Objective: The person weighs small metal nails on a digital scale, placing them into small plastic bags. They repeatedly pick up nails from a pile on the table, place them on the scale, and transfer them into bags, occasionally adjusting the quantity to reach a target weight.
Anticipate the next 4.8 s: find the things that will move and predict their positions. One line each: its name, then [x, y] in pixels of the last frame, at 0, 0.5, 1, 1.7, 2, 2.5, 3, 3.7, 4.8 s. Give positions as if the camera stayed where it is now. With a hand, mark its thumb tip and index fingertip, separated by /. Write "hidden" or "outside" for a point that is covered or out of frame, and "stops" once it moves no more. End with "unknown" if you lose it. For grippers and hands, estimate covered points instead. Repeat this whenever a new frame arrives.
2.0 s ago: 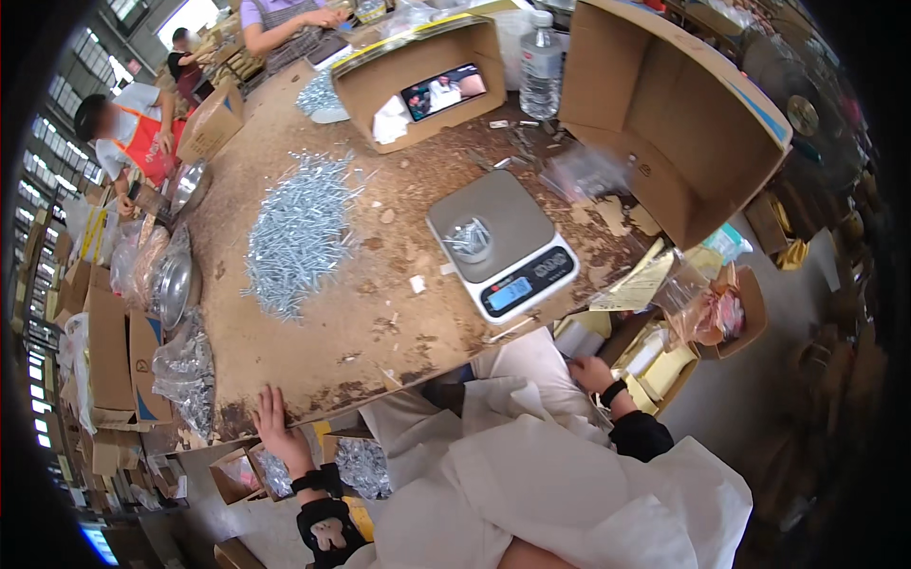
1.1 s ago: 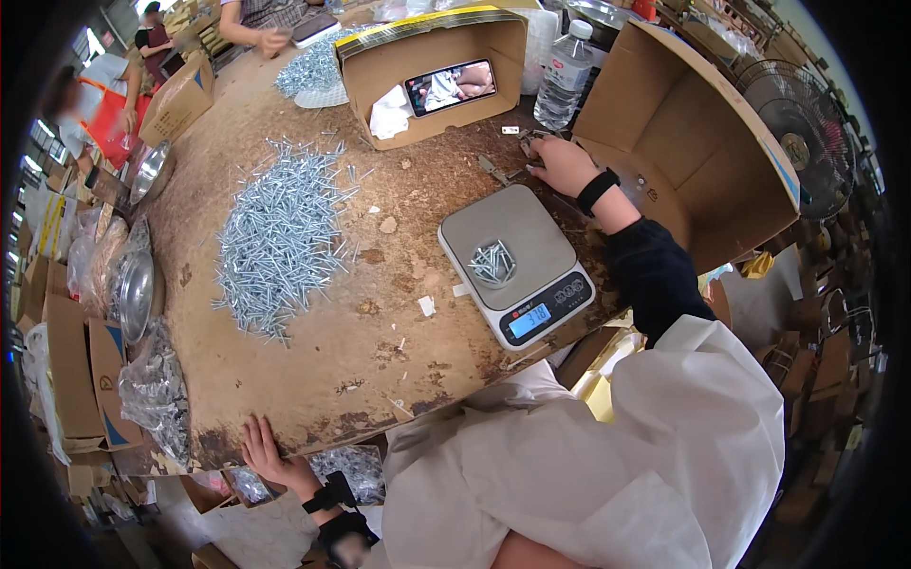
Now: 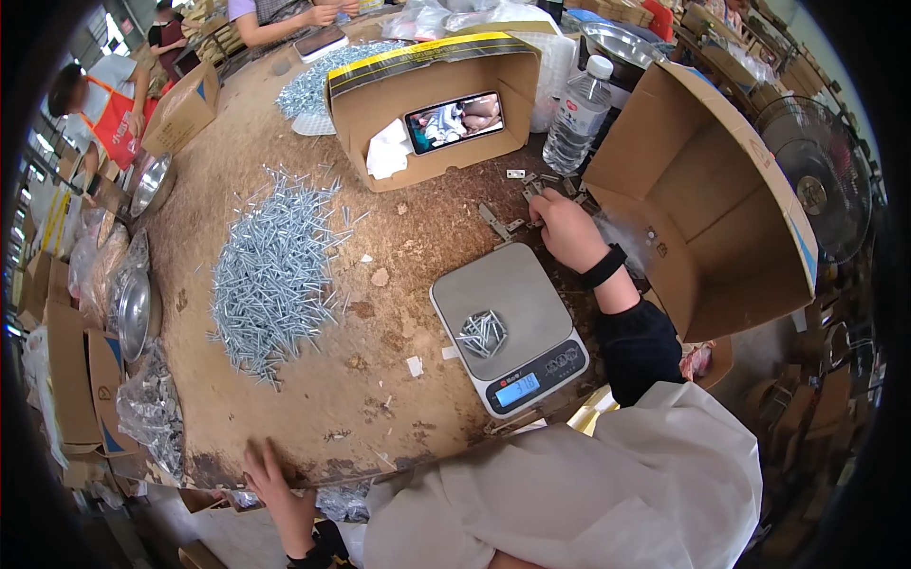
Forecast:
digital scale: [508, 327] [508, 324] [498, 319] [455, 343] [442, 349] [448, 329] [445, 339] stops
small flat metal plates: hidden hidden hidden hidden hidden [503, 227] [528, 206] [444, 312] [460, 299]
left hand: [300, 487]/[271, 444] [505, 439]/[530, 422] [503, 417]/[529, 390] [431, 433]/[424, 405] [434, 435]/[427, 418] [466, 418]/[461, 403] [414, 422]/[411, 418] [407, 412]/[402, 405] [413, 349]/[365, 281]
right hand: [548, 223]/[540, 217] [531, 229]/[536, 216] [530, 229]/[536, 220] [532, 222]/[533, 216] [512, 234]/[520, 217] [515, 236]/[521, 225] [527, 216]/[530, 205] [446, 324]/[447, 311] [459, 307]/[457, 292]

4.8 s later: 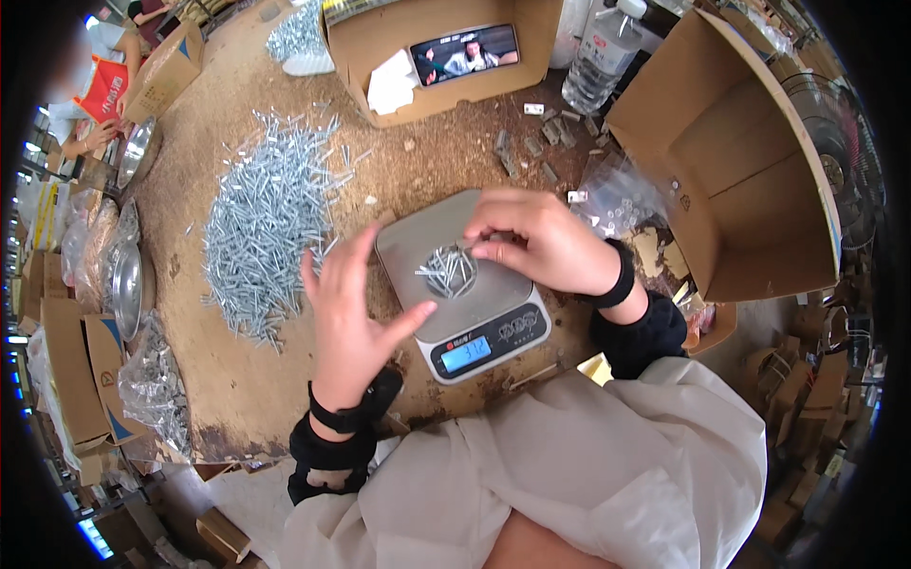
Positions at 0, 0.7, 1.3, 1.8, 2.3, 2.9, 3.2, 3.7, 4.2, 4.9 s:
small flat metal plates: [480, 243] [481, 246] [470, 255] [448, 272] stops
small clear zip bag: hidden hidden hidden hidden [609, 198] [605, 188] [518, 236] [370, 341] [382, 347] [422, 379]
left hand: [426, 299]/[372, 225] [380, 277]/[372, 257] [400, 291]/[398, 278] [389, 283]/[390, 276] [395, 292]/[396, 285] [399, 295]/[399, 290] [415, 332]/[405, 306] [374, 343]/[361, 323] [403, 371]/[384, 338] [431, 392]/[413, 390]
right hand: [479, 252]/[478, 236] [479, 259]/[478, 246] [470, 270]/[452, 253] [548, 145]/[545, 122] [622, 225]/[637, 230] [613, 202]/[620, 199] [557, 282]/[557, 273] [426, 352]/[456, 327] [436, 369]/[469, 333] [440, 384]/[435, 374]

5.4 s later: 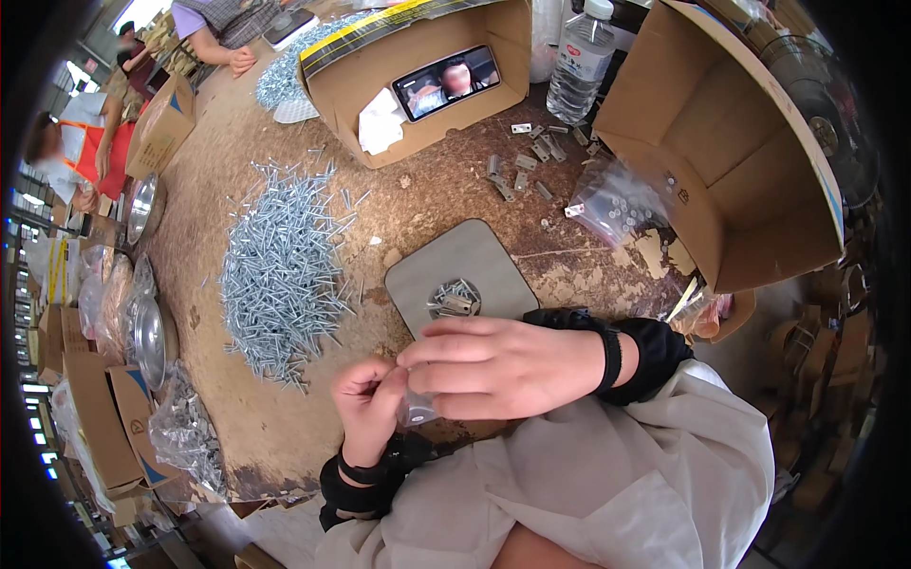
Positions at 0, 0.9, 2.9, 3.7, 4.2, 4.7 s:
small clear plastic cup: [454, 300] [454, 300] [486, 336] [466, 265] stops
small flat metal plates: [457, 303] hidden [443, 331] [454, 351] [474, 349] [465, 324]
small clear zip bag: [416, 403] [365, 333] [458, 335] [470, 350] [475, 352] [464, 327]
left hand: [402, 369]/[397, 384] [396, 322]/[378, 298] [503, 359]/[476, 302] [511, 367]/[493, 341] [512, 352]/[477, 356] [503, 331]/[477, 325]
right hand: [463, 410]/[451, 404] [491, 318]/[439, 315] [480, 369]/[427, 273] [465, 284]/[434, 241] [411, 280]/[382, 262] [383, 251]/[376, 250]

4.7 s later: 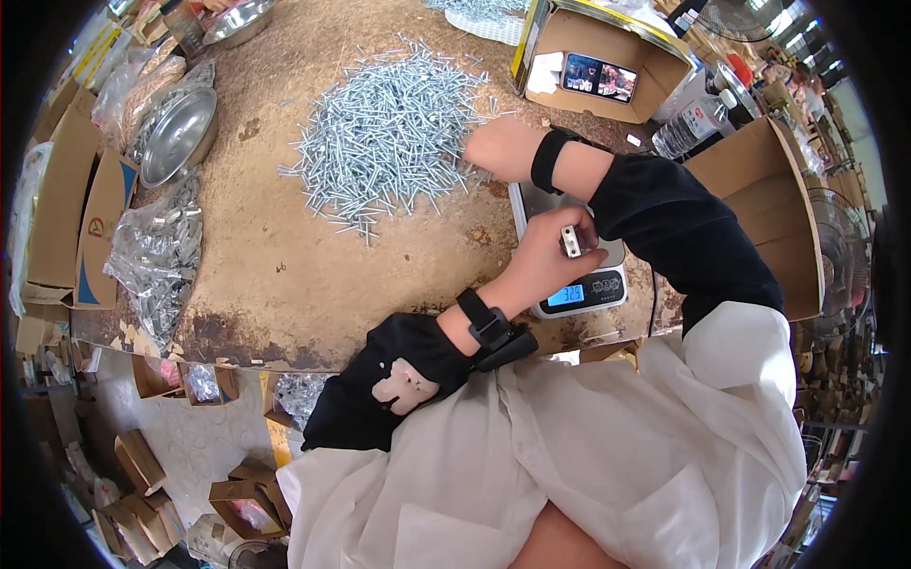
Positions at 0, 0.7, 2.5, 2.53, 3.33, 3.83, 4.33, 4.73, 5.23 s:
small clear plastic cup: [584, 200] [584, 200] [584, 200] [584, 200] [584, 200] [588, 198] [595, 205] [590, 227] [588, 225]
small clear zip bag: [572, 243] [569, 243] [636, 242] [634, 241] [129, 264] [185, 254] [233, 247] stops
left hand: [602, 258]/[587, 244] [599, 253]/[596, 227] [563, 247]/[557, 246] [562, 245]/[556, 245] [121, 262]/[113, 258] [234, 208]/[217, 196] [212, 265]/[192, 247] [163, 253]/[144, 233] [365, 159]/[336, 114]
right hand: [496, 164]/[489, 159] [583, 233]/[578, 222] [589, 259]/[602, 248] [592, 258]/[605, 247] [618, 203]/[623, 170] [600, 231]/[596, 172] [598, 232]/[600, 181] [578, 250]/[584, 194] [575, 247]/[587, 200]

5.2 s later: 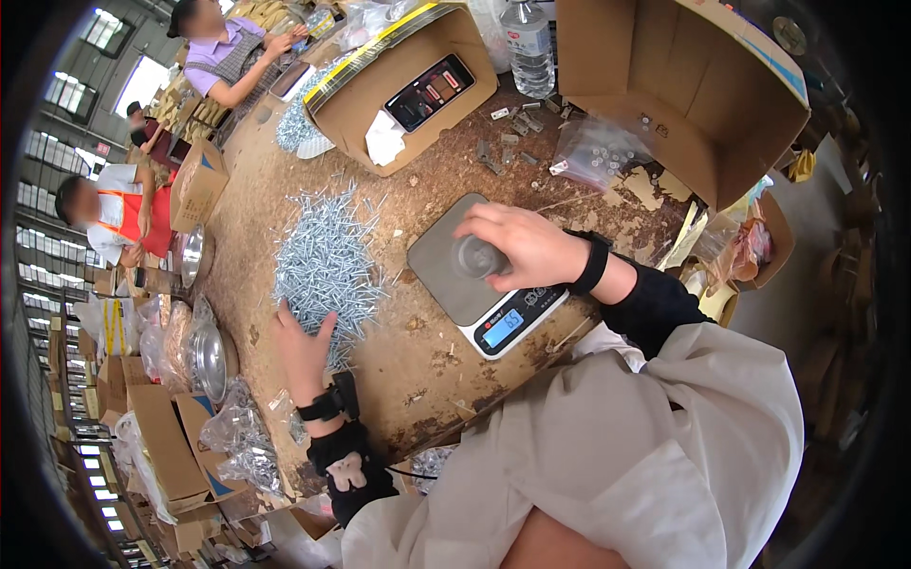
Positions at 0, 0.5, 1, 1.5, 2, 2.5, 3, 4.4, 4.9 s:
small clear plastic cup: [480, 255] [466, 251] [351, 305] [346, 302] [454, 274] stops
handful of silver nails: hidden [303, 317] [289, 326] [341, 304] [453, 272] stops
left hand: [324, 314]/[284, 300] [321, 310]/[300, 302] [301, 312]/[293, 307] [314, 314]/[306, 310] [318, 310]/[316, 308] [369, 300]/[366, 291] [462, 281]/[439, 263] [300, 292]/[300, 305] [315, 301]/[309, 301]
right hand: [492, 275]/[464, 235] [489, 275]/[452, 222] [369, 327]/[345, 286] [369, 325]/[339, 283] [499, 286]/[446, 201] [582, 168]/[580, 146] [552, 175]/[547, 153] [559, 176]/[554, 167] [600, 162]/[605, 158]

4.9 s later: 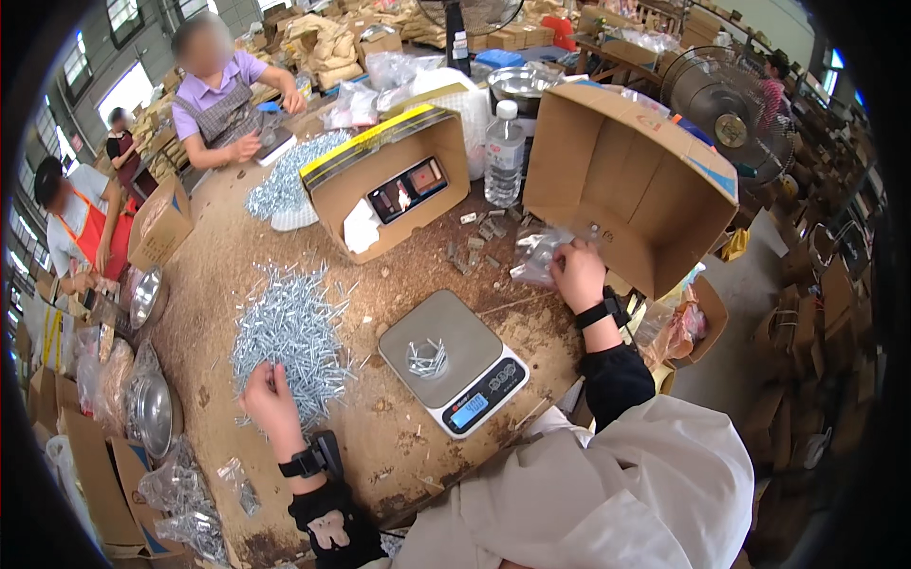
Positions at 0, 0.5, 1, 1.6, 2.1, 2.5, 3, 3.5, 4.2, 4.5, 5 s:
small clear zip bag: [541, 259] [537, 257] [541, 249] [534, 248] [528, 252] [529, 253] [529, 254] [527, 249] [529, 248] [526, 251] [436, 292]
left hand: [278, 369]/[271, 368] [273, 368]/[266, 367] [290, 360]/[280, 355] [441, 348]/[433, 342] [445, 350]/[437, 350] [443, 352]/[438, 351] [446, 347]/[434, 348] [334, 344]/[326, 349] [311, 367]/[306, 359] [327, 355]/[322, 351] [466, 384]/[431, 339]
right hand: [555, 265]/[560, 262] [543, 264]/[554, 254] [553, 249]/[562, 247] [550, 252]/[558, 254] [547, 255]/[554, 257] [544, 258]/[552, 258] [544, 259]/[551, 259] [542, 255]/[549, 254] [542, 253]/[550, 252] [540, 254]/[548, 253] [478, 315]/[484, 310]

